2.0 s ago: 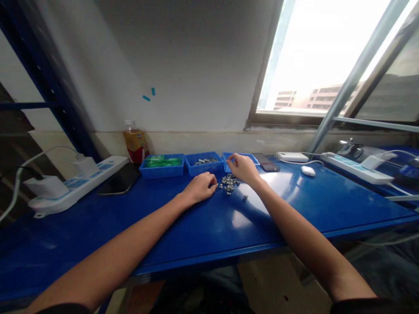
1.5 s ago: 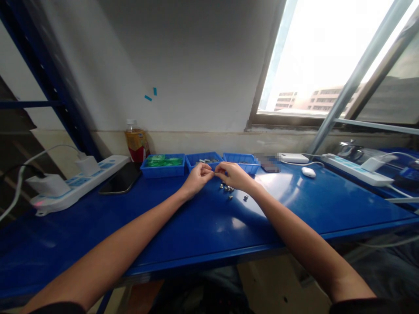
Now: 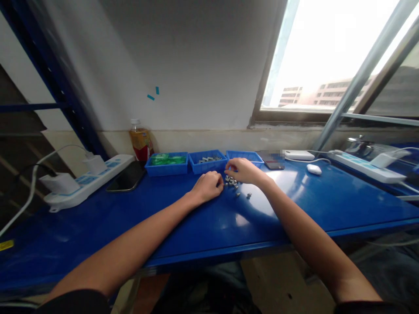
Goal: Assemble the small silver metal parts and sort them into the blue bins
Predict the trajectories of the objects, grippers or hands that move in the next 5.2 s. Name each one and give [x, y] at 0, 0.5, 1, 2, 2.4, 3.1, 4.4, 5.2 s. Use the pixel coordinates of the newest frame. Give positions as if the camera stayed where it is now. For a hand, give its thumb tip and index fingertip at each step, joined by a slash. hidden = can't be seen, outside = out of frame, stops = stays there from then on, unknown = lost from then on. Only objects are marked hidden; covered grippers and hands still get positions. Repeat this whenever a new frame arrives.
left hand: [221, 185]/[221, 186] [218, 178]/[221, 175] [223, 171]/[222, 171] [224, 172]/[222, 175] [227, 184]/[228, 181] [217, 169]/[220, 168] [226, 182]/[228, 180] [224, 178]/[223, 181]
right hand: [226, 172]/[226, 171] [228, 164]/[225, 166] [225, 172]/[227, 168] [227, 176]/[225, 173] [238, 156]/[240, 156] [224, 174]/[223, 174] [236, 182]/[233, 185] [236, 190]/[234, 190]

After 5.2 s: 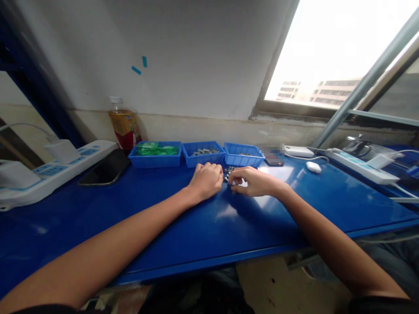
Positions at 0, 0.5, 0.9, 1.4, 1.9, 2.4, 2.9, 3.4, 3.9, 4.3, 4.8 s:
left hand: [222, 174]/[221, 177] [223, 179]/[225, 175] [223, 179]/[222, 179] [224, 168]/[225, 167] [228, 172]/[225, 176] [224, 175]/[229, 173] [221, 176]/[224, 176] [223, 177]/[223, 177] [221, 167]/[223, 173] [222, 165]/[222, 176] [224, 175]/[228, 171]
right hand: [236, 188]/[233, 189] [239, 168]/[233, 172] [230, 180]/[230, 176] [232, 165]/[232, 165] [230, 173]/[229, 172] [237, 162]/[239, 166] [230, 181]/[228, 181] [233, 171]/[230, 174] [233, 165]/[229, 156] [226, 171]/[224, 170] [241, 150]/[243, 159]

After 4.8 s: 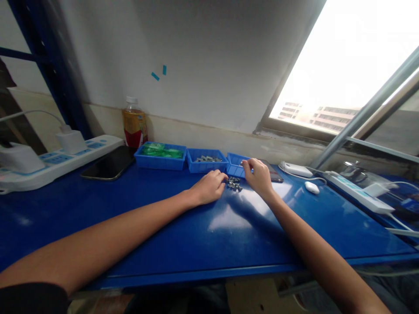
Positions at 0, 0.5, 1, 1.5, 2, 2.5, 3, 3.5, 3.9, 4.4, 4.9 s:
pile of small silver metal parts: [234, 184] [234, 184] [234, 184] [234, 184] [234, 184] [234, 184] [245, 188] [198, 214] [192, 228] stops
left hand: [225, 185]/[229, 181] [224, 187]/[224, 187] [230, 175]/[222, 184] [225, 186]/[229, 182] [223, 184]/[224, 185] [229, 182]/[228, 177] [247, 188]/[245, 185] [208, 199]/[210, 200] [186, 171]/[191, 173] [189, 195]/[197, 192] [199, 181]/[193, 185]
right hand: [244, 162]/[245, 171] [238, 172]/[239, 166] [226, 183]/[228, 184] [244, 167]/[245, 165] [227, 187]/[226, 181] [235, 169]/[235, 172] [251, 166]/[252, 166] [243, 172]/[247, 171] [204, 191]/[200, 188] [233, 162]/[232, 160] [199, 186]/[198, 180]

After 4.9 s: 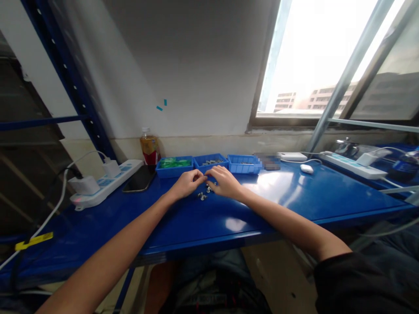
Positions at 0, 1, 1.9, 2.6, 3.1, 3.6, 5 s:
left hand: [207, 177]/[203, 182] [200, 188]/[198, 187] [202, 196]/[203, 195] [202, 192]/[201, 194] [202, 196]/[200, 197] [209, 187]/[206, 187] [208, 179]/[206, 187]
right hand: [207, 182]/[205, 177] [216, 173]/[216, 169] [230, 162]/[232, 161] [205, 191]/[206, 192] [208, 192]/[207, 194] [236, 154]/[239, 153] [211, 180]/[213, 180]

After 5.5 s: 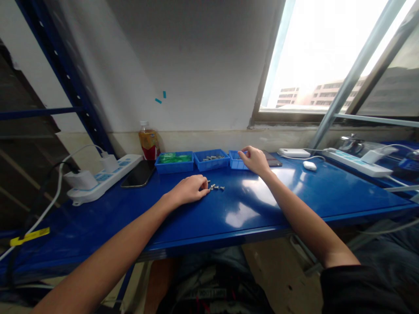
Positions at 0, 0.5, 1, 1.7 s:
left hand: [209, 190]/[206, 191] [206, 178]/[205, 182] [209, 182]/[208, 178] [207, 176]/[207, 180]
right hand: [240, 153]/[242, 153] [208, 184]/[206, 178] [209, 176]/[212, 179] [212, 176]/[215, 176]

